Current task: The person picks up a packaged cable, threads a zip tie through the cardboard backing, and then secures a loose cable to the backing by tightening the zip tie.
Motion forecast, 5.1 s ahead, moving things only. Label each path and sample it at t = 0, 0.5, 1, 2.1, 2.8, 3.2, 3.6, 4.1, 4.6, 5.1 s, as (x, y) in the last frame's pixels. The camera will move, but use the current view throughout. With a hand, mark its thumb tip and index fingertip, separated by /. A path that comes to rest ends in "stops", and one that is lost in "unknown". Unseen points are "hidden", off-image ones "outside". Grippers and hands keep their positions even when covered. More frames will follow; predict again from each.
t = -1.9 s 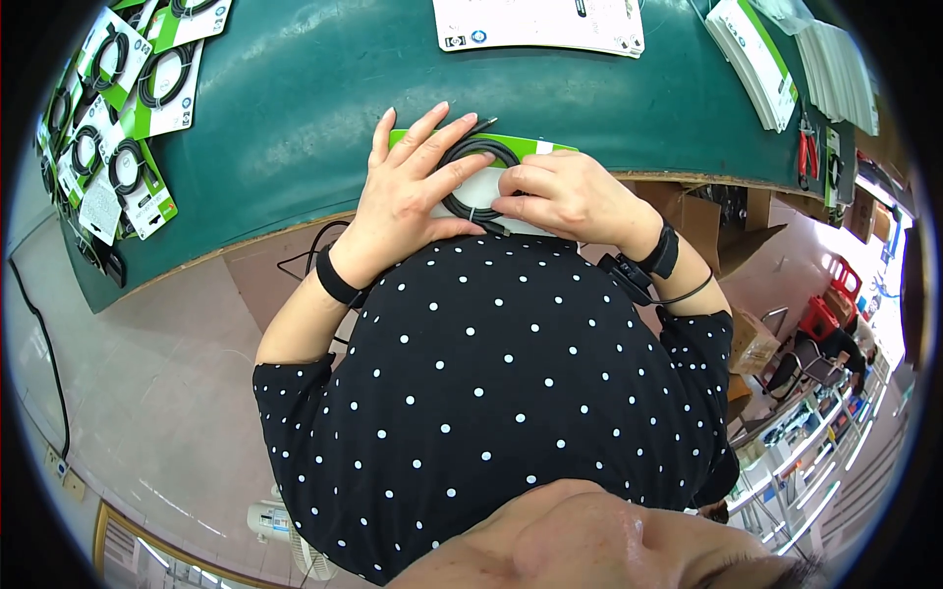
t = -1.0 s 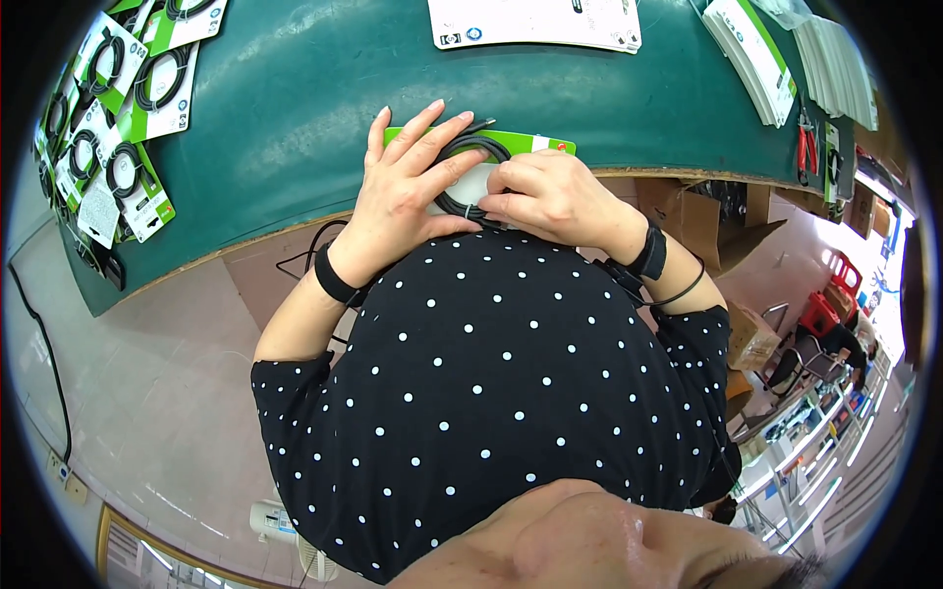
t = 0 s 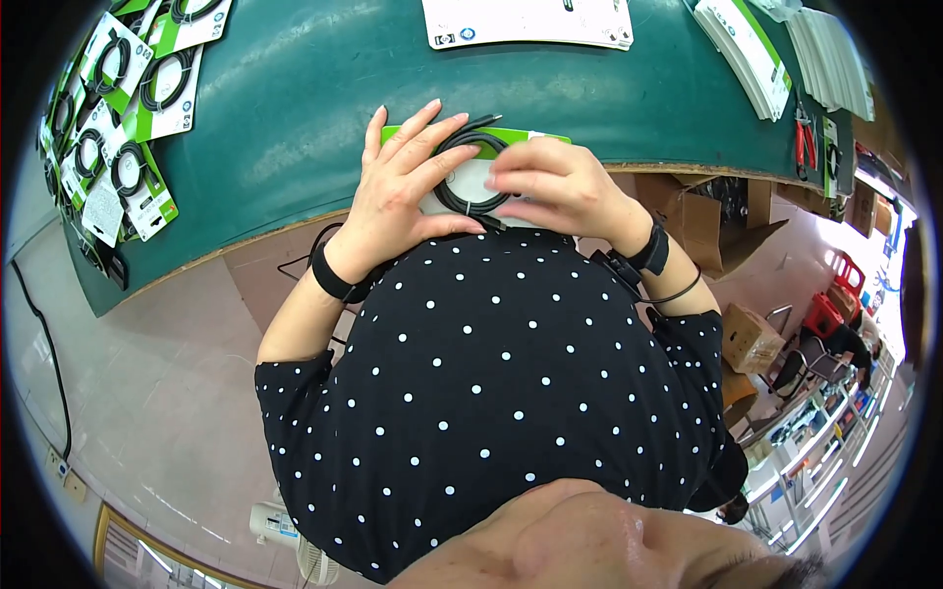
green and white card with coiled black cable: (471, 180) (475, 187) (473, 188) (472, 190) (476, 203) (470, 229) (472, 233) (464, 191) (500, 169) (511, 163)
left hand: (472, 221)/(476, 152) (446, 167)/(448, 142) (444, 171)/(454, 156) (446, 173)/(452, 148) (457, 188)/(454, 152) (454, 220)/(438, 186) (462, 224)/(446, 196) (451, 197)/(427, 177) (456, 191)/(437, 171) (464, 185)/(456, 161)
right hand: (509, 199)/(502, 181) (503, 172)/(499, 154) (496, 156)/(485, 140) (498, 170)/(503, 158) (491, 179)/(489, 161) (485, 208)/(476, 190) (489, 216)/(478, 202) (491, 197)/(474, 183) outside outside

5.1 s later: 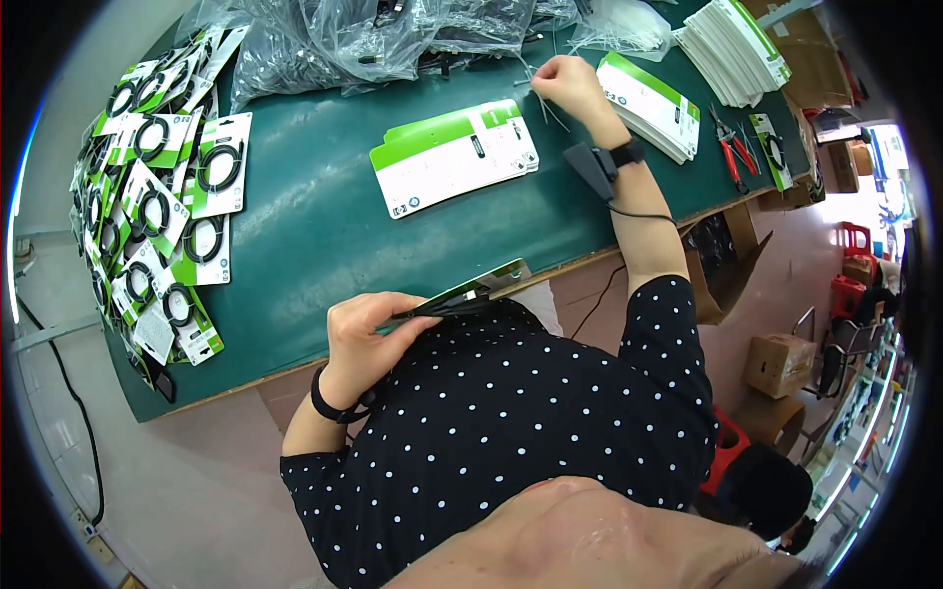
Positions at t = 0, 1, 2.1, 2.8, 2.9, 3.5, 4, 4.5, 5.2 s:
green and white card with coiled black cable: (458, 296) (481, 326) (480, 334) (459, 312) (453, 318) (474, 346) (481, 351) stops
white zip tie: (535, 82) (481, 250) (451, 289) (458, 296) (458, 297) (464, 303) (472, 320) stops
left hand: (429, 319)/(419, 303) (450, 334)/(449, 319) (457, 345)/(454, 325) (424, 317)/(420, 292) (421, 321)/(416, 296) (451, 358)/(449, 340) (457, 363)/(459, 347) (456, 362)/(455, 347) (458, 368)/(456, 355)
right hand: (532, 80)/(538, 78) (491, 206)/(490, 217) (460, 305)/(447, 295) (486, 297)/(463, 273) (485, 293)/(469, 271) (484, 291)/(473, 286) (489, 309)/(480, 306) (487, 317)/(476, 313) (488, 304)/(478, 302)

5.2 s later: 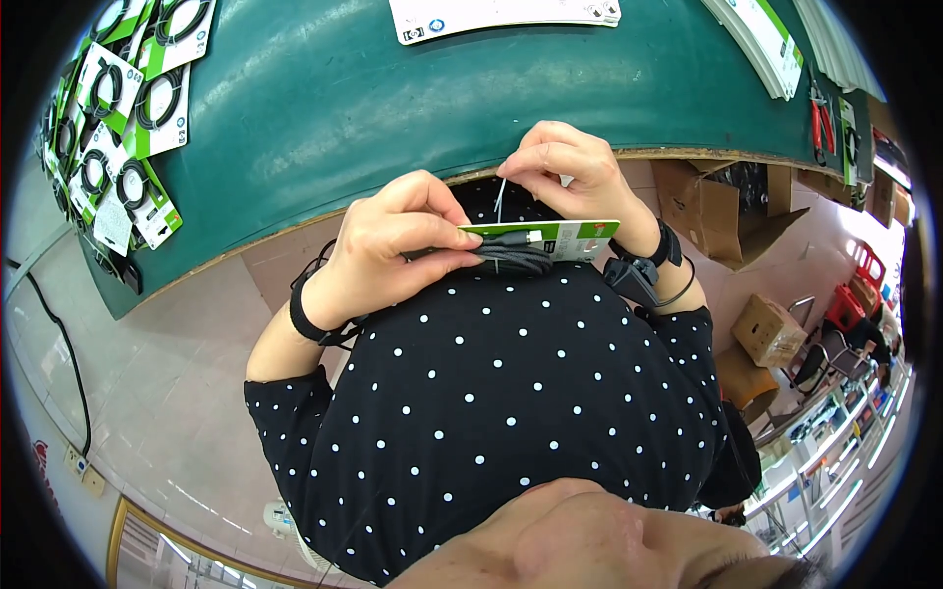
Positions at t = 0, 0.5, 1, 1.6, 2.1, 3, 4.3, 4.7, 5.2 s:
green and white card with coiled black cable: (511, 246) (513, 259) (514, 255) (509, 239) (427, 145) (429, 151) (483, 234) (466, 187) (477, 189)
white zip tie: (501, 193) (495, 216) (496, 213) (472, 225) (378, 132) (400, 140) (466, 171) (475, 116) (514, 247)
left hand: (468, 258)/(468, 242) (464, 269)/(461, 267) (465, 260)/(460, 254) (464, 237)/(461, 224) (382, 199)/(379, 190) (404, 205)/(411, 184) (464, 192)/(457, 171) (450, 186)/(455, 168) (457, 195)/(458, 168)
right hand: (518, 177)/(507, 172) (512, 192)/(505, 188) (509, 192)/(504, 185) (496, 214)/(492, 195) (568, 68)/(551, 58) (453, 216)/(457, 227) (477, 211)/(472, 192) (513, 209)/(486, 205) (510, 200)/(510, 230)

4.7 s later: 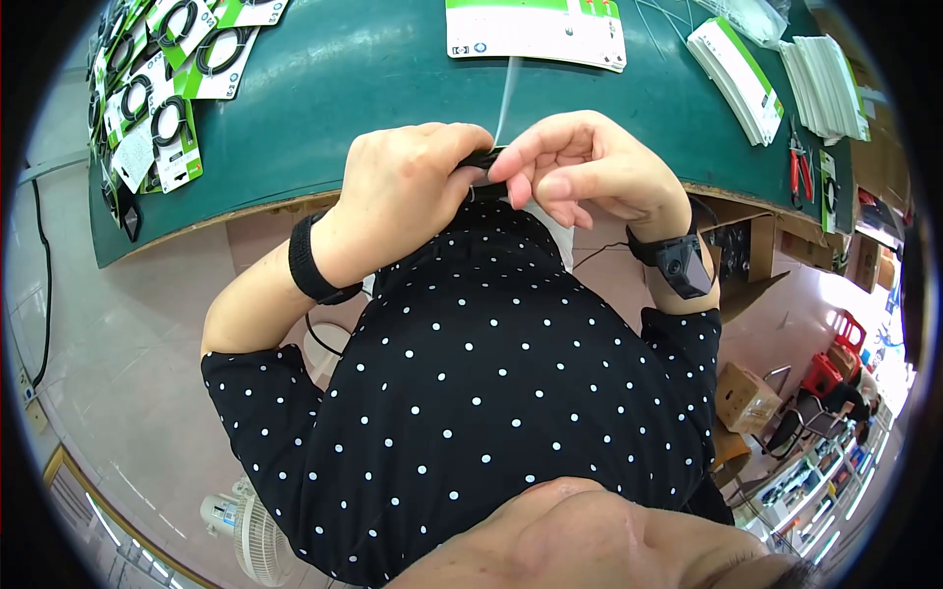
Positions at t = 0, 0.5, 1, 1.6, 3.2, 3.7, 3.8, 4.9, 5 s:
green and white card with coiled black cable: (486, 168) (494, 173) (491, 221) (486, 214) (490, 217) stops
white zip tie: (504, 110) (523, 213) (484, 155) (479, 155) (481, 168) stops
left hand: (472, 166)/(481, 149) (476, 176)/(482, 151) (476, 177)/(475, 165) (471, 176)/(470, 164) (476, 178)/(477, 161) (478, 184)/(480, 171) stops
right hand: (529, 169)/(504, 175) (526, 169)/(521, 199) (495, 175)/(493, 168) (493, 178)/(493, 169) (499, 186)/(501, 177) stops

